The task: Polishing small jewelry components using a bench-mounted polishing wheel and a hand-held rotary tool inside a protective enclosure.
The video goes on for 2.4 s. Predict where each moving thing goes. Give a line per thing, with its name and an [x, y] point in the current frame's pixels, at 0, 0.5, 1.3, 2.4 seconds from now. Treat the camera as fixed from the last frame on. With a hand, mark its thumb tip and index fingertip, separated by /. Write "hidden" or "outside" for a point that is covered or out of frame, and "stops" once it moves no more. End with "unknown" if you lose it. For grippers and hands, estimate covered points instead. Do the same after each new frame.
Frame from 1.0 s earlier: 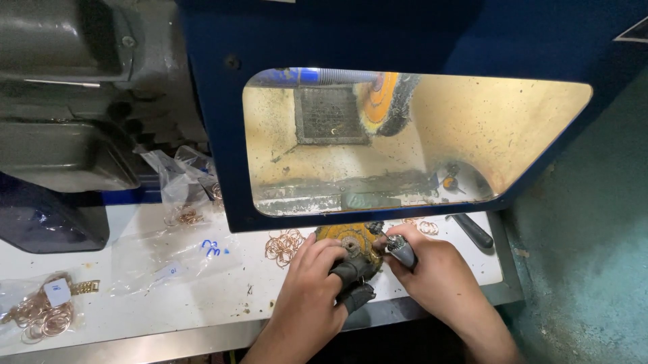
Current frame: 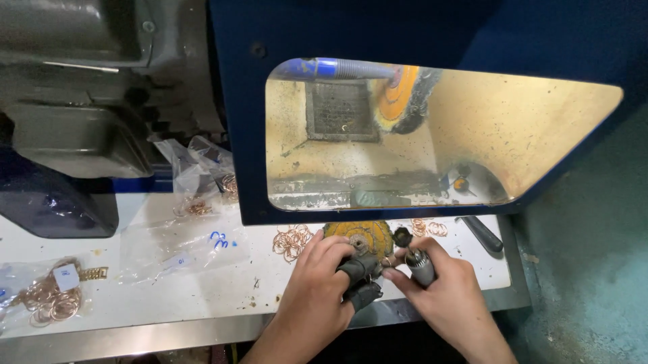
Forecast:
hand-held rotary tool with small buff: [418, 264] [404, 286] [401, 282] [411, 262]
small copper-colored ring: [387, 261] [372, 278] [373, 276] hidden
right hand: [386, 276]/[406, 256] [383, 289]/[393, 274] [375, 285]/[395, 273] [373, 286]/[402, 253]

